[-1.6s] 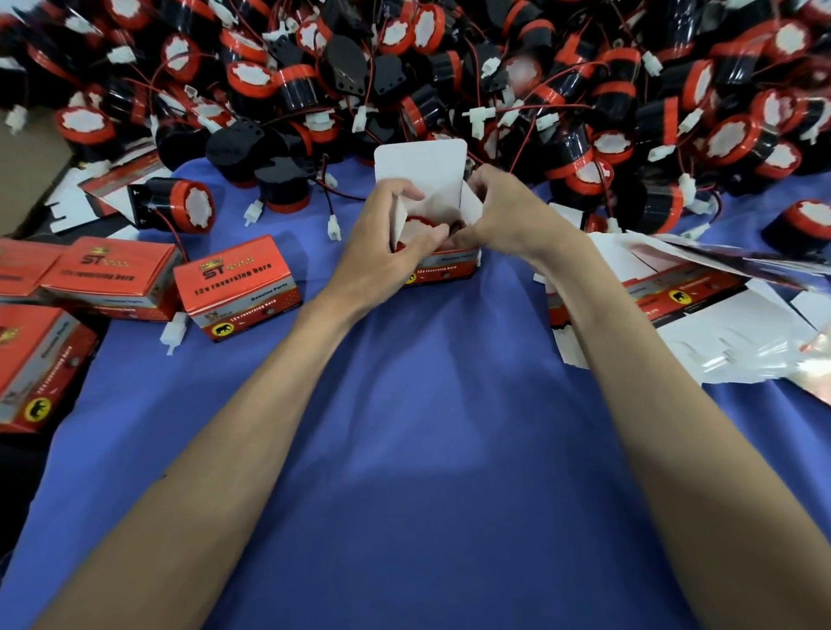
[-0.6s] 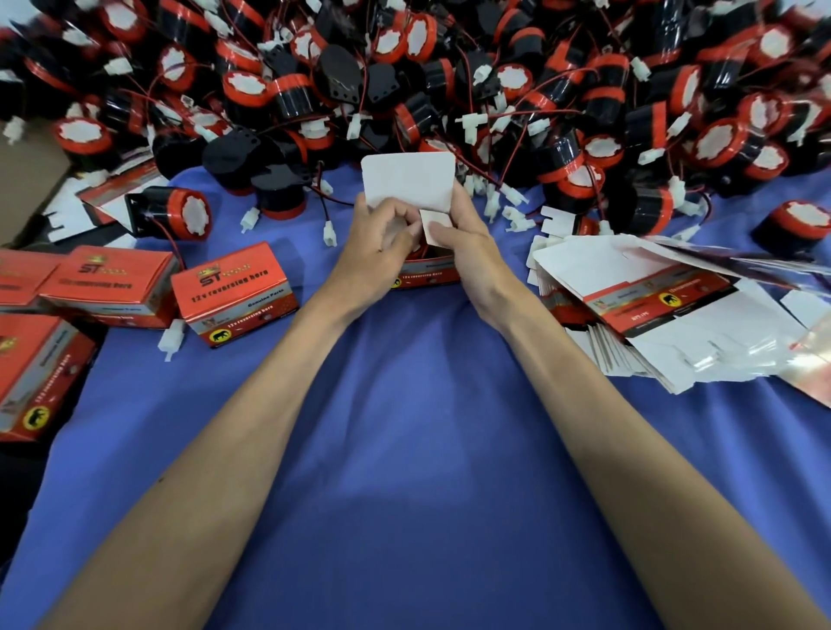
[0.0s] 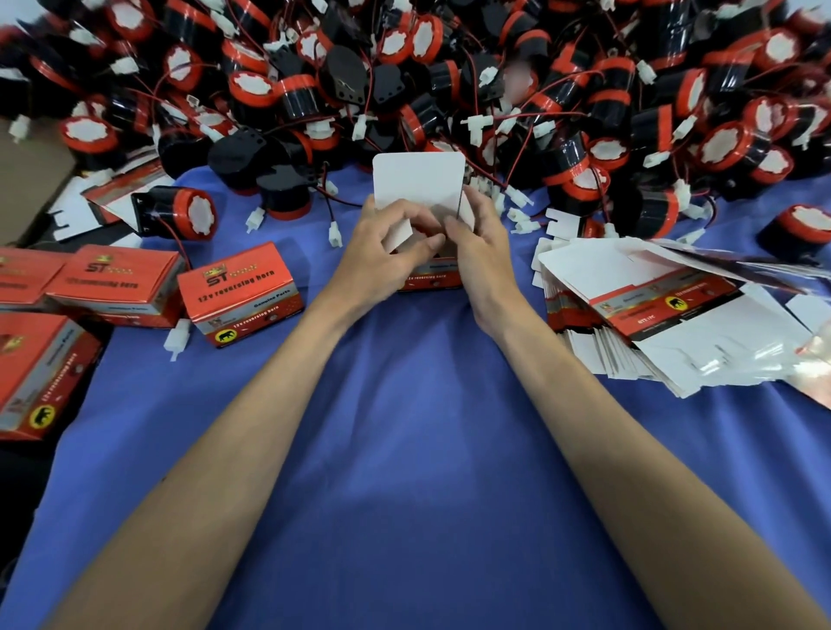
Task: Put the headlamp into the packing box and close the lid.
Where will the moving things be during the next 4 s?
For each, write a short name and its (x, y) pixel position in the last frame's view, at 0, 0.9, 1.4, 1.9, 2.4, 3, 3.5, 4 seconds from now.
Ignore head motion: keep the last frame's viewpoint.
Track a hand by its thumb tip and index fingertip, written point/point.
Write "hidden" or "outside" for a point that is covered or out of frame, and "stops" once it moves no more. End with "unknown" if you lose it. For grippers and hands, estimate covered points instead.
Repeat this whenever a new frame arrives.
left hand: (438, 237)/(436, 225) (435, 255)/(450, 223) (435, 247)/(451, 223) (405, 214)/(411, 183) (408, 223)/(372, 190) (417, 200)/(414, 201) (415, 209)/(418, 204) (411, 211)/(416, 224)
right hand: (447, 227)/(448, 191) (445, 255)/(425, 217) (446, 255)/(433, 211) (428, 228)/(431, 198) (423, 233)/(437, 184) (444, 207)/(434, 194) (434, 209)/(435, 200) (441, 222)/(428, 217)

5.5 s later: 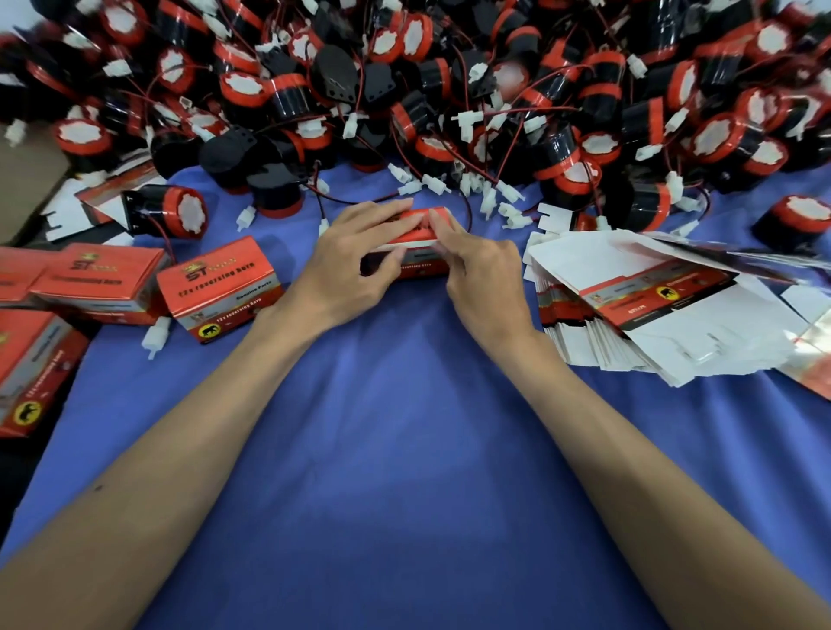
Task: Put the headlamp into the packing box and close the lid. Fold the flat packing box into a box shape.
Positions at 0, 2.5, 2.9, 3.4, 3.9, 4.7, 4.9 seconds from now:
red cardboard packing box: (418, 243) (252, 244) stops
red and white foldable packing box: (658, 291) (646, 278) (623, 220) (626, 231) (611, 111) (541, 146) (482, 161)
left hand: (401, 248)/(410, 212) (517, 244)/(516, 246) (494, 205)/(525, 187) (510, 201)/(510, 200) (485, 161)/(483, 160) (426, 170)/(441, 178) (380, 169)/(399, 178)
right hand: (453, 248)/(430, 211) (487, 261)/(485, 263) (467, 255)/(464, 251) (472, 269)/(468, 256) (399, 270)/(410, 232) (403, 266)/(408, 224) (425, 236)/(431, 239)

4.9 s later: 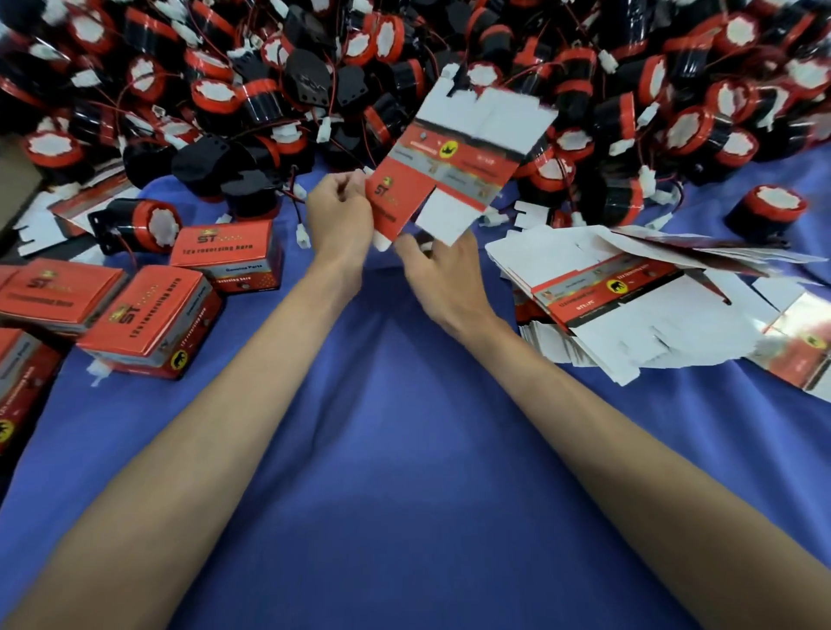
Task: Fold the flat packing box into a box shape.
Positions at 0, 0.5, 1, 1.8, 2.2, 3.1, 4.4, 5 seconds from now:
red and white foldable packing box: (452, 162) (440, 188) (464, 192) (436, 174) (405, 174) (423, 199) (414, 214) (416, 215)
left hand: (353, 173)/(373, 181) (399, 195)/(393, 188) (439, 247)/(396, 186) (408, 260)/(378, 197) (319, 170)/(317, 237) (344, 201)/(350, 210) (373, 198)/(403, 211) (385, 219)/(388, 208)
right hand: (398, 239)/(404, 242) (431, 208)/(452, 179) (467, 204)/(459, 193) (442, 211)/(500, 154) (404, 215)/(481, 164) (476, 202)/(495, 178) (470, 190)/(435, 193) (432, 236)/(439, 190)

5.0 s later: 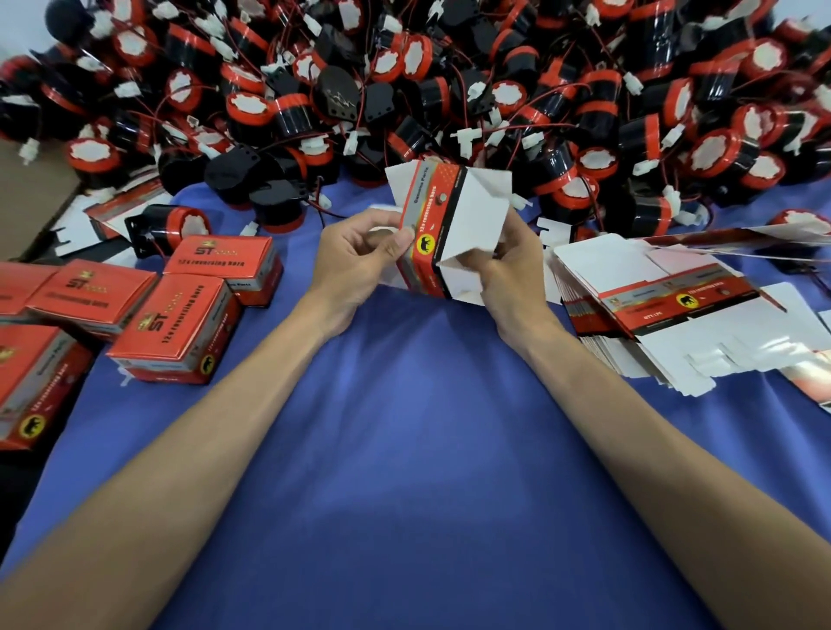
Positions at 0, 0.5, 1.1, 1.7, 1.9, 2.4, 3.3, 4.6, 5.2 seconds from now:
red and white foldable packing box: (441, 229) (404, 236) (447, 232) (445, 237) (437, 236) (426, 234) (424, 238) (376, 221) (402, 222)
left hand: (410, 232)/(414, 221) (407, 215)/(379, 201) (430, 238)/(410, 178) (467, 266)/(417, 200) (443, 246)/(405, 204) (397, 218)/(385, 197) (409, 227)/(404, 206) (370, 198)/(348, 172) (402, 206)/(386, 172)
right hand: (456, 249)/(464, 204) (433, 262)/(440, 197) (475, 262)/(467, 186) (459, 259)/(458, 190) (452, 262)/(447, 193) (436, 235)/(434, 201) (456, 215)/(431, 200) (399, 250)/(427, 241) (415, 231)/(438, 212)

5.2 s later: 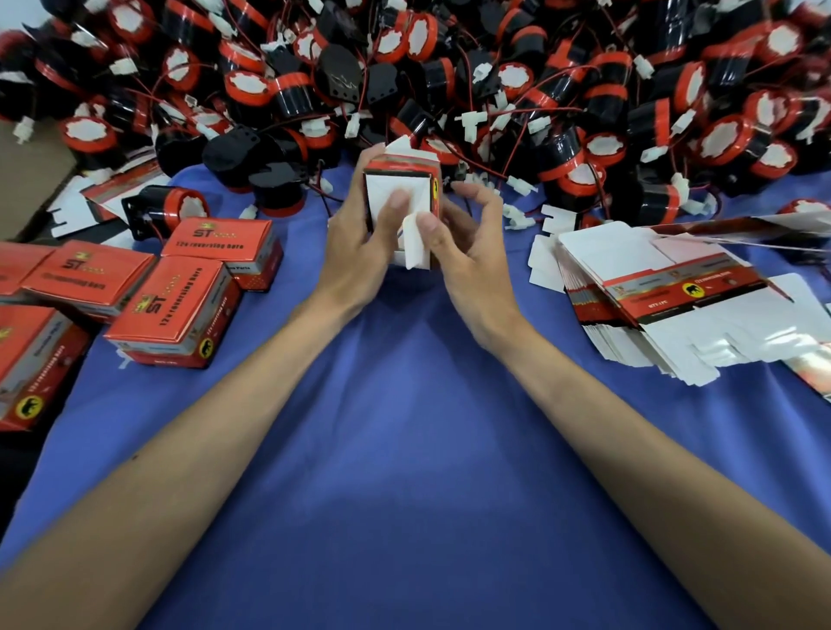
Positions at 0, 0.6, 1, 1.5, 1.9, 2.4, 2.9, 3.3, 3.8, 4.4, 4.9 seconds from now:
red and white foldable packing box: (404, 205) (422, 217) (429, 213) (428, 221) (428, 224) (430, 220) (443, 218) (452, 206) (453, 188) (387, 201) (412, 208)
left hand: (405, 189)/(388, 154) (433, 213)/(394, 154) (414, 211)/(404, 154) (437, 221)/(389, 152) (428, 232)/(391, 158) (423, 220)/(405, 172) (402, 199)/(432, 200) (420, 211)/(432, 215) (407, 203)/(397, 171) (363, 208)/(367, 186) (391, 208)/(402, 198)
right hand: (417, 215)/(441, 195) (434, 206)/(425, 176) (415, 210)/(430, 181) (436, 210)/(419, 199) (431, 213)/(423, 209) (432, 224)/(430, 208) (433, 238)/(446, 211) (433, 230)/(454, 206) (437, 262)/(426, 226) (406, 250)/(447, 173) (445, 211)/(443, 201)

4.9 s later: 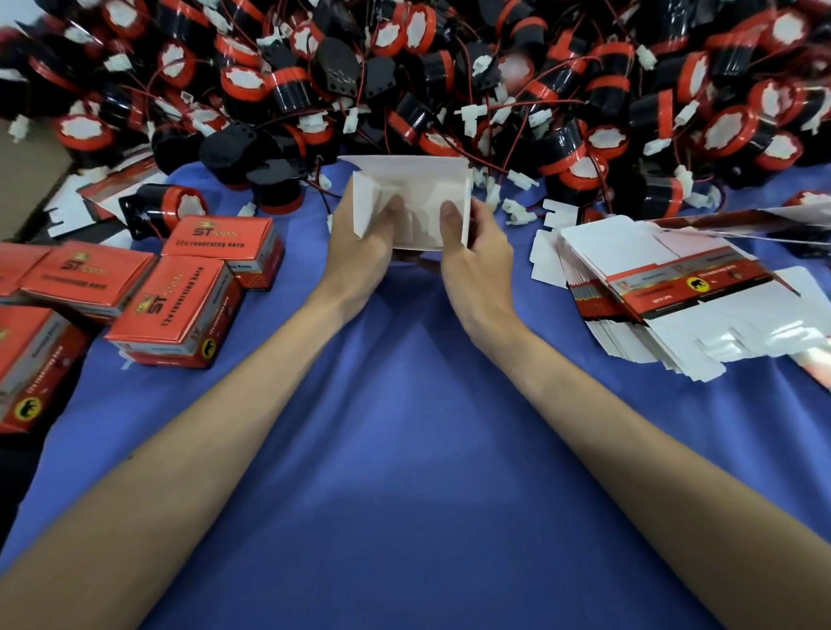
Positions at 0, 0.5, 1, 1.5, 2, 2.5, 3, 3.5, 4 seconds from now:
red and white foldable packing box: (412, 204) (417, 205) (419, 216) (415, 211) (423, 212) (441, 214) (419, 204) (432, 211) (435, 203)
left hand: (391, 204)/(402, 193) (411, 221)/(398, 194) (404, 220)/(400, 191) (430, 219)/(432, 196) (422, 208)/(426, 198) (431, 225)/(424, 190) (390, 166)/(410, 194) (348, 194)/(350, 203) (393, 184)/(394, 186)
right hand: (446, 207)/(443, 197) (442, 206)/(452, 188) (432, 227)/(453, 202) (426, 210)/(449, 198) (455, 210)/(466, 186) (452, 221)/(470, 197) (447, 212)/(455, 173) (509, 192)/(474, 205) (492, 188)/(474, 196)

